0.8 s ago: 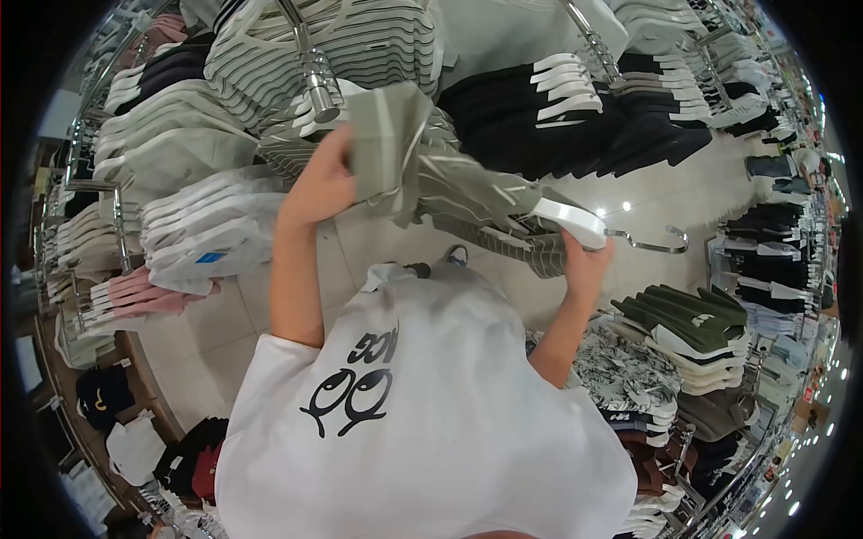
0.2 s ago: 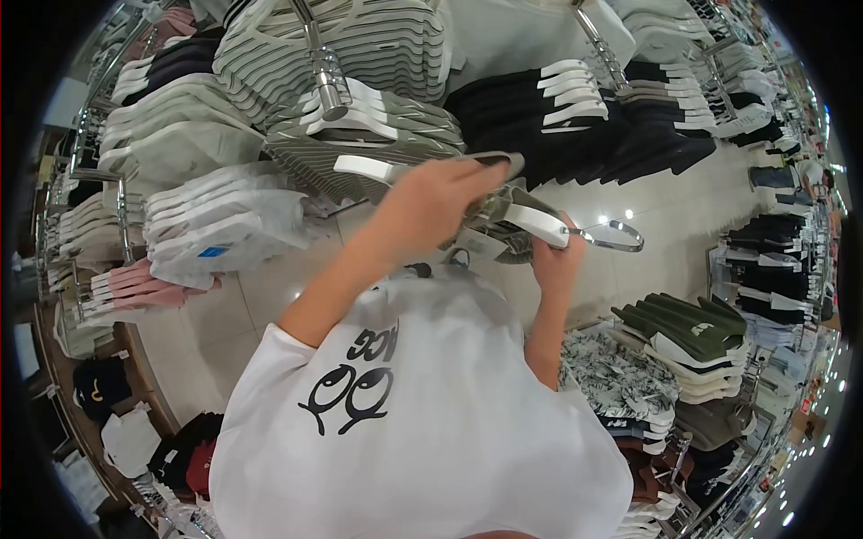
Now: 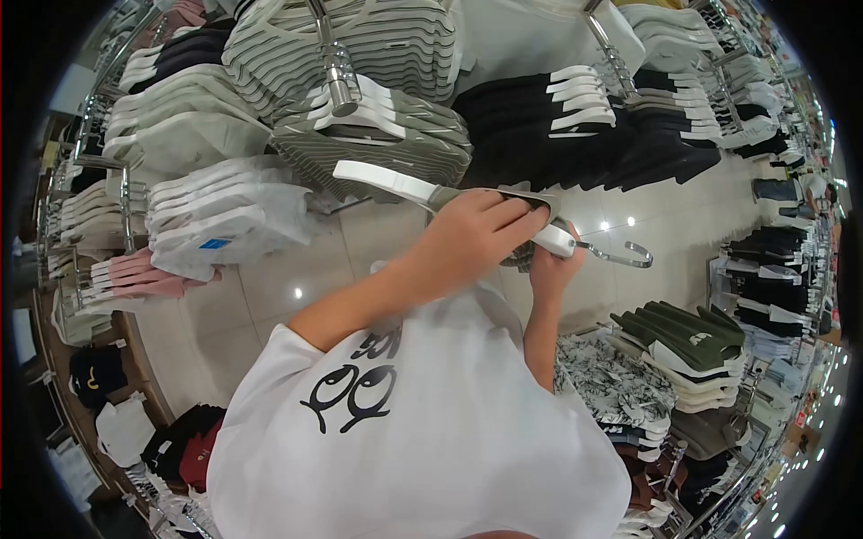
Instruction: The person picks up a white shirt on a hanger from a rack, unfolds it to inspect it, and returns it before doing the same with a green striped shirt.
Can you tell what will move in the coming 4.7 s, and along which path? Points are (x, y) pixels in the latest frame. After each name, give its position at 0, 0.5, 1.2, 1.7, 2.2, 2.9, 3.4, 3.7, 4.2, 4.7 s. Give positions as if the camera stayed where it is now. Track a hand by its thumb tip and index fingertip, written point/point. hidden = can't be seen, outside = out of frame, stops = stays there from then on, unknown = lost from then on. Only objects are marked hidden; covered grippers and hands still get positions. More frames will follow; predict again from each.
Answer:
green striped shirt on a white hanger: (502, 216) (477, 202) (516, 206) (456, 201) (408, 207) (283, 231) (245, 246) (288, 240) (578, 237) (633, 273)
left hand: (514, 238)/(540, 213) (325, 140)/(321, 129) (454, 241)/(439, 197) (393, 228)/(386, 214) (328, 260)/(317, 242) (250, 272)/(236, 261) (278, 284)/(264, 242) (288, 300)/(276, 259) (383, 314)/(389, 264) (487, 400)/(497, 399)
right hand: (538, 222)/(542, 220) (581, 227)/(587, 223) (447, 222)/(427, 175) (561, 190)/(567, 187) (511, 197)/(505, 176) (352, 177)/(352, 145) (276, 279)/(265, 232) (312, 277)/(331, 212) (683, 66)/(699, 62) unknown

